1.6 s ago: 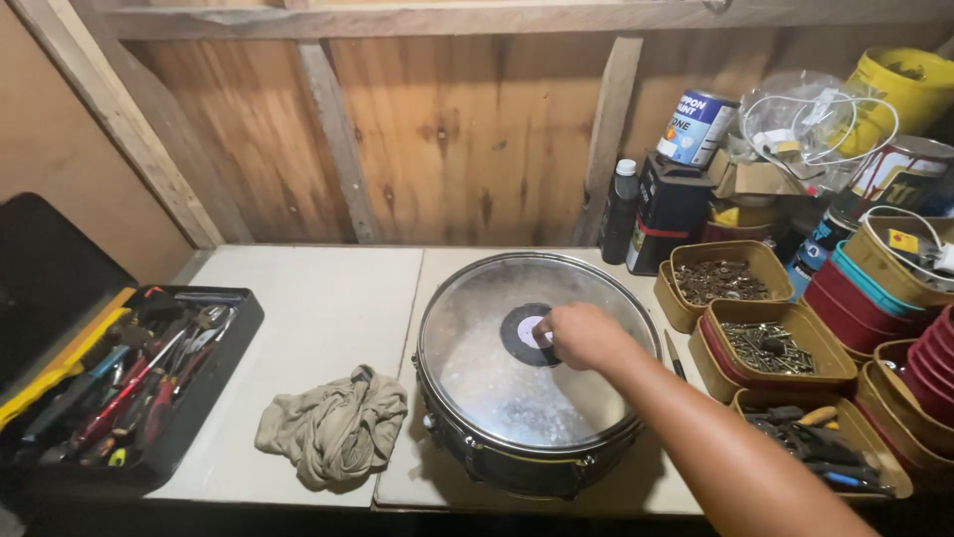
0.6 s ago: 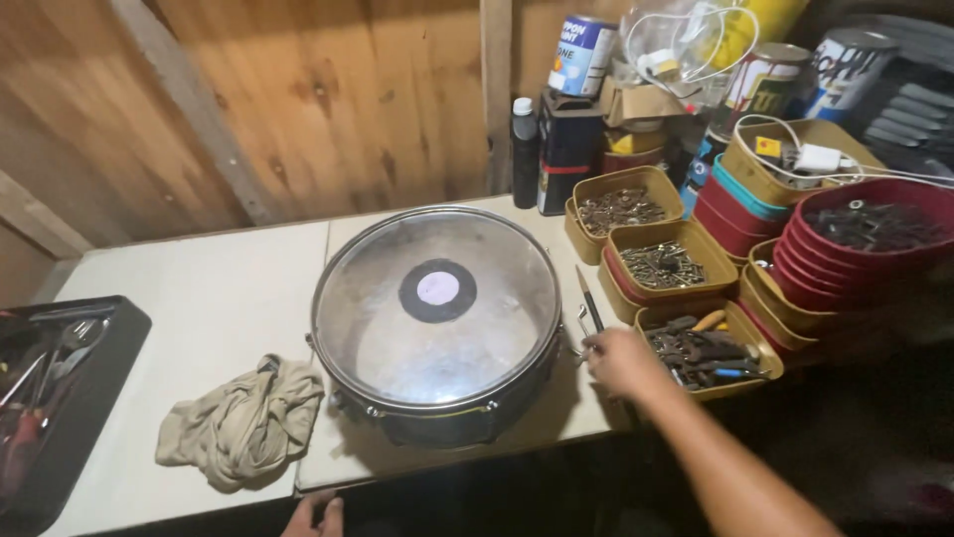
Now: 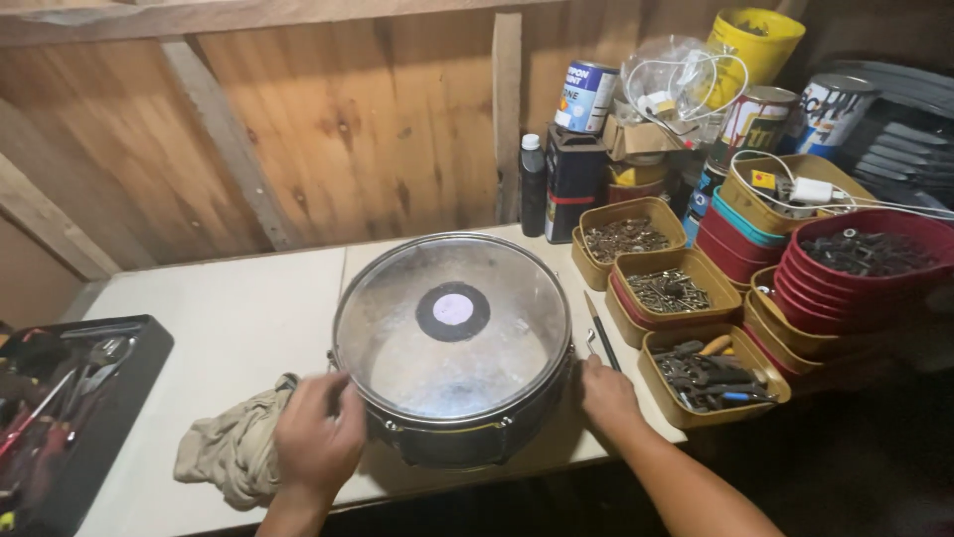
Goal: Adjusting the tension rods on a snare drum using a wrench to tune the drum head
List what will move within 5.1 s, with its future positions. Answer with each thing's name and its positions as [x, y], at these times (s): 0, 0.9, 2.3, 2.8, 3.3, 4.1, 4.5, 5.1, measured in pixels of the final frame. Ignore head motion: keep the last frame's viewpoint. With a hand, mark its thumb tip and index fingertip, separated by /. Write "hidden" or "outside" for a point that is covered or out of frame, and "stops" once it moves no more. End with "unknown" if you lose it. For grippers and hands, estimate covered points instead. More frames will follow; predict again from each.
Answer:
long offset metal wrench: [590, 346] [590, 346] [590, 346] [612, 372] [596, 383] [596, 425] [516, 336] [544, 307]
small metal drum key: [584, 358] [573, 334] [569, 329] [579, 334] stops
left hand: [351, 385]/[356, 379] [416, 337]/[402, 322] [419, 334]/[403, 325] [419, 336]/[405, 325] [419, 333]/[404, 327] [485, 372]/[477, 348] [498, 354]/[515, 335] [533, 301]/[551, 306]
right hand: [594, 383]/[591, 372] [574, 337]/[571, 335] [614, 336]/[560, 324] [623, 406]/[635, 410] [599, 402]/[613, 404] [622, 356]/[610, 357] [526, 396]/[561, 361] [506, 393]/[577, 355]

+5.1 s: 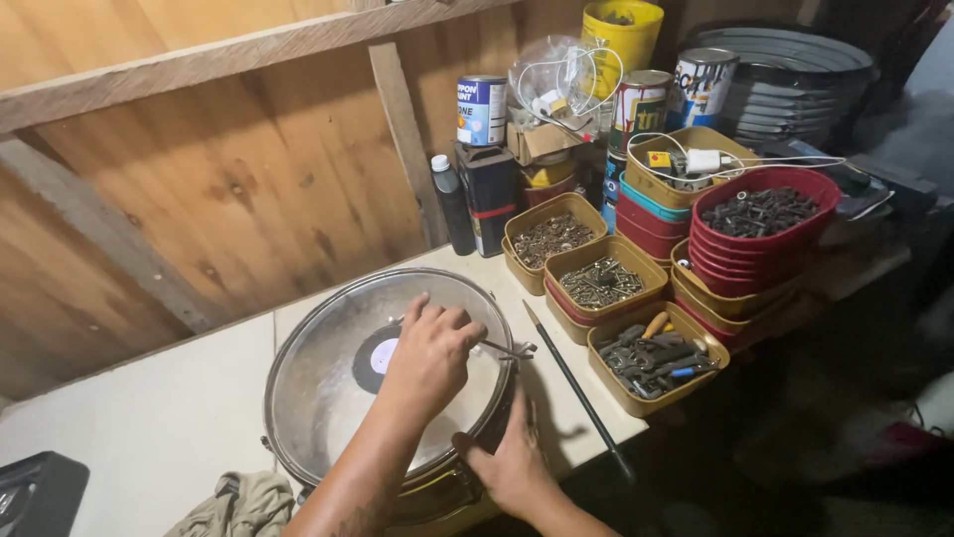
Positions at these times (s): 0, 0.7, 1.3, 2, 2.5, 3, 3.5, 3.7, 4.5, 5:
long offset metal wrench: [474, 340] [488, 313] [480, 316] [463, 333] [445, 359] [495, 414] [581, 379] [575, 339] [452, 297] [461, 387]
left hand: [458, 339]/[478, 339] [486, 310]/[488, 319] [490, 329]/[475, 327] [482, 348]/[457, 337] [413, 367]/[418, 357] [496, 482]/[503, 436] [673, 420]/[665, 426] [674, 332]/[656, 348] [424, 269]/[428, 263] [451, 411]/[436, 421]
right hand: [456, 438]/[521, 377] [456, 436]/[508, 403] [447, 476]/[463, 435] [444, 480]/[464, 434] [447, 480]/[465, 435] [466, 471]/[463, 432] [462, 468]/[472, 425] [487, 477]/[491, 447] [461, 467]/[478, 418] [470, 461]/[479, 414]

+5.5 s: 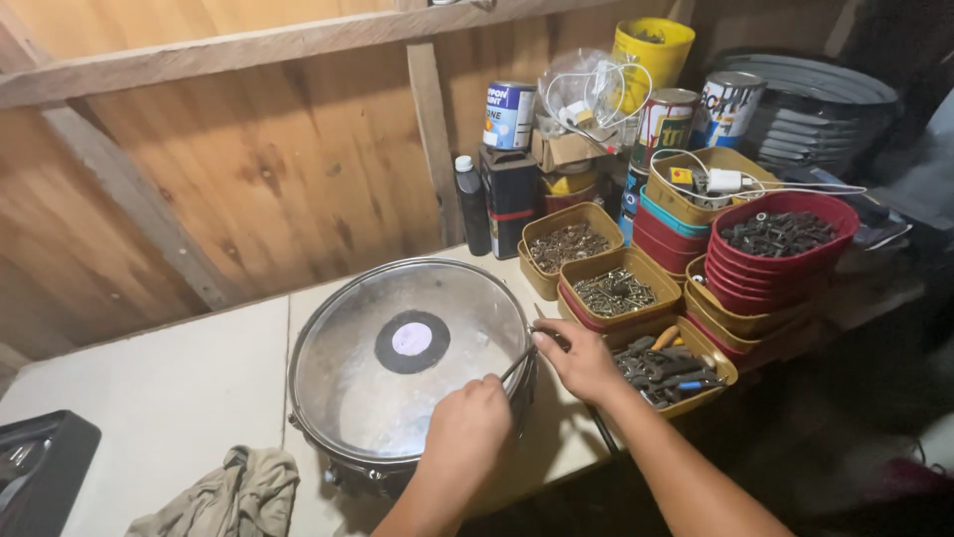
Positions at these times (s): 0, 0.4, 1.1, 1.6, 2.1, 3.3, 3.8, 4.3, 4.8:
long offset metal wrench: [504, 374] [503, 371] [465, 352] [390, 359] [394, 358] [395, 364] stops
small metal drum key: [534, 340] [532, 345] [537, 338] [528, 331] [530, 317] [485, 425] [489, 419] [489, 430] [482, 428]
left hand: [484, 417]/[489, 406] [482, 397]/[482, 394] [446, 371]/[452, 359] [379, 378]/[377, 368] [380, 381]/[377, 366] [383, 384]/[380, 370] stops
right hand: [537, 338]/[537, 321] [530, 336]/[529, 325] [524, 349]/[529, 325] [553, 349]/[520, 352] [527, 330]/[533, 331] [472, 439]/[493, 434] [470, 420]/[482, 414] [476, 416]/[485, 418] [468, 433]/[474, 418]

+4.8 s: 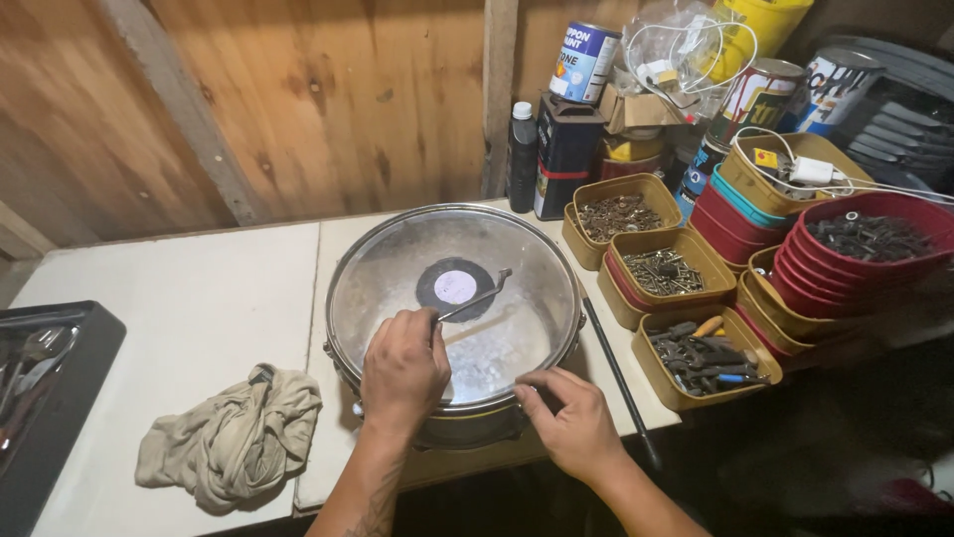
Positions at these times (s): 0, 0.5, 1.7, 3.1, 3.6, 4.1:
snare drum: [455, 321] [455, 321] [453, 325] [474, 303] stops
long offset metal wrench: [453, 312] [471, 359] [458, 390] [447, 448] [492, 405] [533, 366]
small metal drum key: [529, 388] [531, 392] [527, 397] [475, 390] [490, 383] [504, 376]
left hand: [436, 329]/[434, 316] [461, 368]/[458, 353] [429, 414]/[434, 383] [455, 509]/[445, 500] unknown
right hand: [518, 391]/[522, 377] [554, 403]/[566, 352] [547, 391]/[562, 346] [504, 394]/[543, 364] [523, 387]/[540, 344] [544, 386]/[556, 374]

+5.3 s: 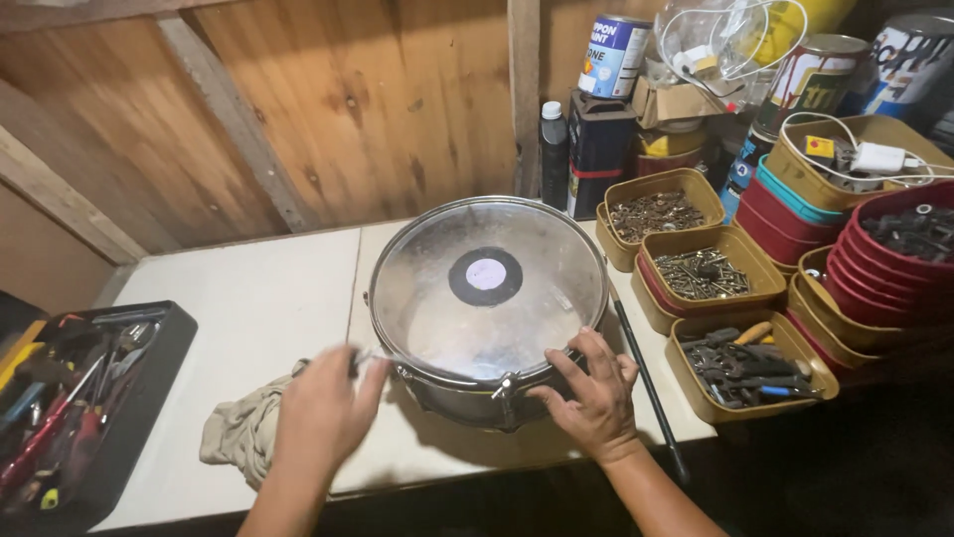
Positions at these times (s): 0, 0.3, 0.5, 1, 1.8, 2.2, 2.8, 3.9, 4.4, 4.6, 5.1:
long offset metal wrench: [417, 373] [427, 428] hidden hidden [484, 318] [427, 356] [550, 446] [415, 380] [513, 389] [554, 394] [482, 316]
left hand: [386, 361]/[363, 365] [377, 486]/[365, 456] unknown
right hand: [529, 388]/[547, 355] [526, 386]/[546, 352] [527, 389]/[545, 354] [530, 389]/[548, 356] [529, 387]/[547, 355] [528, 385]/[546, 355] [529, 384]/[547, 350] [527, 387]/[549, 354] [528, 384]/[546, 351] [554, 391]/[553, 357] [530, 390]/[550, 355]

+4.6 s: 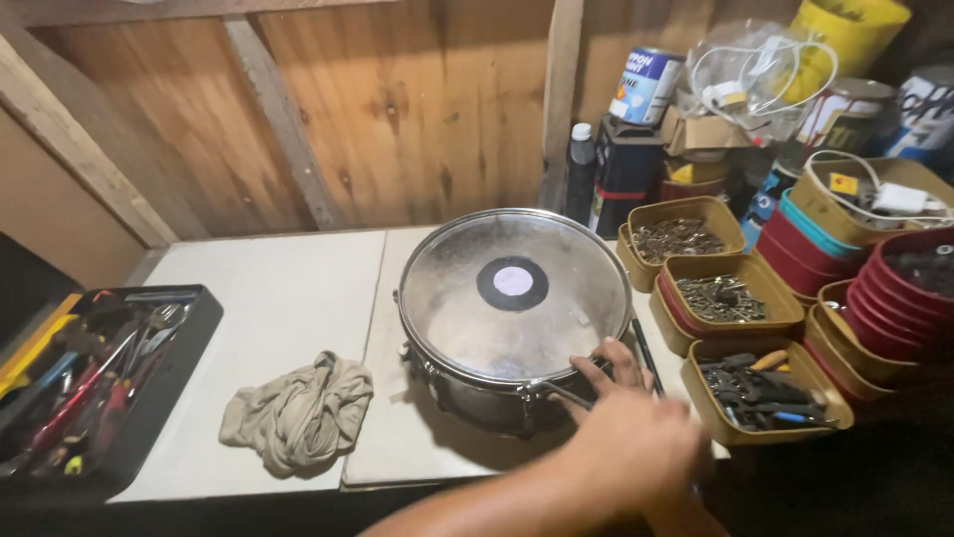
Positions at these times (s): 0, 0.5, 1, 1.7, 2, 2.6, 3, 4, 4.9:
long offset metal wrench: [578, 400] [509, 322] [503, 450] [536, 336] [464, 356] [499, 345] [518, 339] [468, 326] [534, 374]
left hand: [680, 438]/[669, 430] [503, 263]/[505, 262] [473, 478]/[447, 512] [564, 302]/[556, 285] [454, 329]/[447, 336] [624, 409]/[620, 397] [527, 298]/[519, 309] [440, 285]/[460, 311] [528, 397]/[520, 379]
right hand: [575, 399]/[577, 366] [552, 396]/[574, 363] [552, 403]/[574, 366] [550, 395]/[572, 359] [549, 397]/[571, 365] [577, 391]/[594, 352] [551, 397]/[572, 365] [530, 404]/[536, 377] [554, 429]/[550, 378]

